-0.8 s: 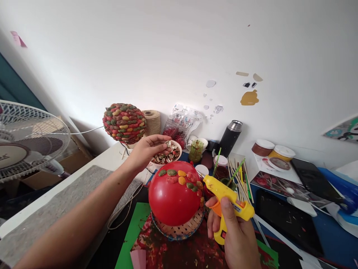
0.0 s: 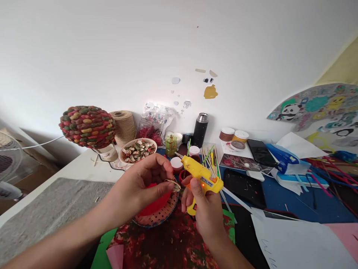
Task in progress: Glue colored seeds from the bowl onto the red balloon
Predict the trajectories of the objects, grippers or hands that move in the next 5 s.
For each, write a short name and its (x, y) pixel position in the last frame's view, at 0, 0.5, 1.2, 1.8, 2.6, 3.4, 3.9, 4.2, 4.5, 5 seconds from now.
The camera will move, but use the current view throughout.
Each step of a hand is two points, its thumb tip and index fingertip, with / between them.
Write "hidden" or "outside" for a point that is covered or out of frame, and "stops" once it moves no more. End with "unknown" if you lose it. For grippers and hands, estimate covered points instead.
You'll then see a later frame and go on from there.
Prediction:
yellow hot glue gun: (201, 176) (203, 176) (203, 176) (206, 179) (206, 181) (210, 173) (210, 172) (210, 172) (211, 170) (205, 178)
painted seed shell: (175, 185) (185, 178) (189, 179) (170, 160) (165, 153) (186, 197) (186, 203) (186, 224) (189, 258) (163, 155)
left hand: (179, 183)/(172, 175) (188, 181)/(179, 168) (195, 186)/(191, 178) (171, 160)/(170, 154) (164, 154)/(159, 150) (187, 198)/(186, 192) (186, 207)/(188, 201) (184, 227)/(188, 225) (185, 259)/(192, 255) (165, 156)/(158, 152)
right hand: (191, 174)/(185, 192) (188, 173)/(185, 190) (188, 174)/(191, 203) (199, 176)/(184, 189) (201, 179)/(185, 202) (212, 169)/(188, 176) (214, 168)/(187, 171) (210, 167)/(187, 172) (214, 164)/(190, 171) (202, 176)/(183, 186)

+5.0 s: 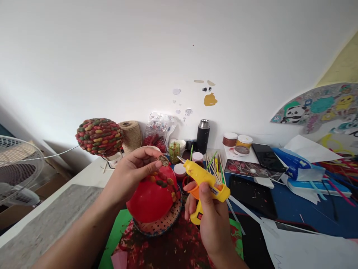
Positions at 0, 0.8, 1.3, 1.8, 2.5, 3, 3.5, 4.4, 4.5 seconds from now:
painted seed shell: (164, 161) (168, 165) (169, 166) (168, 166) (169, 166) (167, 165) (166, 165) stops
left hand: (165, 161)/(160, 157) (171, 166)/(165, 163) (171, 167)/(166, 162) (172, 169)/(167, 163) (172, 169)/(165, 164) (169, 167)/(164, 162) (168, 166)/(164, 163) (169, 165)/(162, 160) (169, 165)/(161, 159)
right hand: (201, 180)/(184, 191) (191, 186)/(183, 204) (193, 186)/(185, 209) (191, 185)/(186, 210) (191, 184)/(189, 212) (193, 183)/(188, 214) stops

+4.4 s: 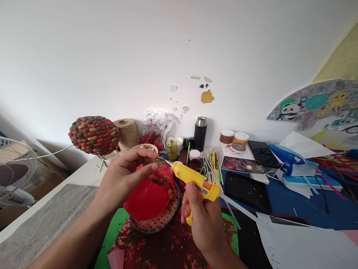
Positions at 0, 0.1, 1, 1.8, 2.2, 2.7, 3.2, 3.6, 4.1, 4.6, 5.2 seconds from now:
right hand: (188, 178)/(186, 211) (189, 179)/(186, 211) (188, 178)/(183, 205) (183, 184)/(169, 196) (182, 184)/(171, 199) (181, 185)/(177, 211) stops

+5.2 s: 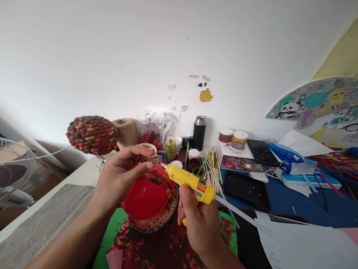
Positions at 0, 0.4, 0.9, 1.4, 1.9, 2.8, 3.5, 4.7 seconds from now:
yellow hot glue gun: (190, 185) (191, 184) (192, 184) (192, 183) (196, 176) (195, 179) (191, 180) (191, 180)
painted seed shell: (155, 158) (154, 158) (154, 159) (154, 159) (95, 137) (112, 176) (124, 178) (127, 176)
left hand: (157, 160)/(151, 156) (157, 160)/(151, 155) (158, 160)/(151, 155) (155, 160)/(150, 155) (96, 138)/(88, 135) (116, 176)/(118, 174) (126, 179)/(131, 175) (126, 177)/(134, 175)
right hand: (179, 185)/(178, 210) (181, 184)/(178, 206) (184, 182)/(181, 205) (182, 182)/(180, 204) (191, 171)/(184, 195) (190, 175)/(186, 193) (184, 174)/(181, 194) (184, 177)/(180, 195)

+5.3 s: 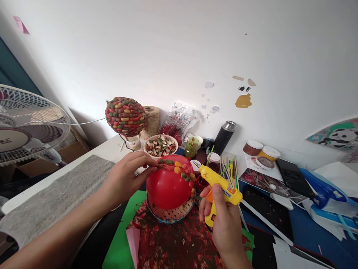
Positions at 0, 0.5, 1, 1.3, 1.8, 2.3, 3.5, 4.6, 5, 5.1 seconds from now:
yellow hot glue gun: (219, 187) (221, 187) (229, 197) (239, 192) (248, 181) (233, 181) (221, 180) (220, 190) (222, 192) (225, 194)
painted seed shell: (158, 164) (171, 209) stops
left hand: (155, 165)/(156, 168) (155, 173)/(160, 173) (213, 191)/(206, 182) (209, 220)/(201, 236) (112, 176)/(129, 160) (156, 190)/(160, 150) (164, 193)/(160, 158) (163, 187)/(159, 152) (163, 193)/(159, 153) (162, 195)/(159, 153)
right hand: (213, 183)/(203, 198) (220, 184)/(202, 195) (243, 198)/(201, 204) (256, 191)/(211, 196) (263, 175)/(229, 182) (242, 172)/(216, 182) (224, 171)/(205, 182) (218, 186)/(198, 190) (216, 188)/(199, 196) (223, 191)/(201, 196)

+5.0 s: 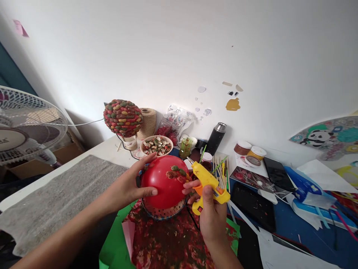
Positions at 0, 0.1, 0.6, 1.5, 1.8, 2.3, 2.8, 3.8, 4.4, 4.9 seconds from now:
yellow hot glue gun: (209, 184) (211, 185) (217, 187) (218, 188) (219, 188) (214, 189) (213, 189) (211, 187) stops
red balloon with glued shells: (165, 182) (165, 182) (164, 183) (162, 192) stops
left hand: (157, 187)/(154, 151) (156, 189)/(154, 152) (151, 179)/(154, 151) (157, 145)/(161, 145) (160, 146)/(164, 146) (160, 146)/(164, 147) (159, 140)/(158, 140) (161, 144)/(160, 141) (164, 137)/(162, 135) (159, 149)/(155, 147)
right hand: (202, 180)/(189, 189) (208, 182)/(191, 188) (216, 184)/(197, 187) (217, 191)/(197, 193) (216, 192)/(197, 192) (209, 191)/(193, 193) (209, 188)/(191, 199) (205, 187)/(191, 188) (203, 186)/(189, 187) (206, 186)/(191, 188)

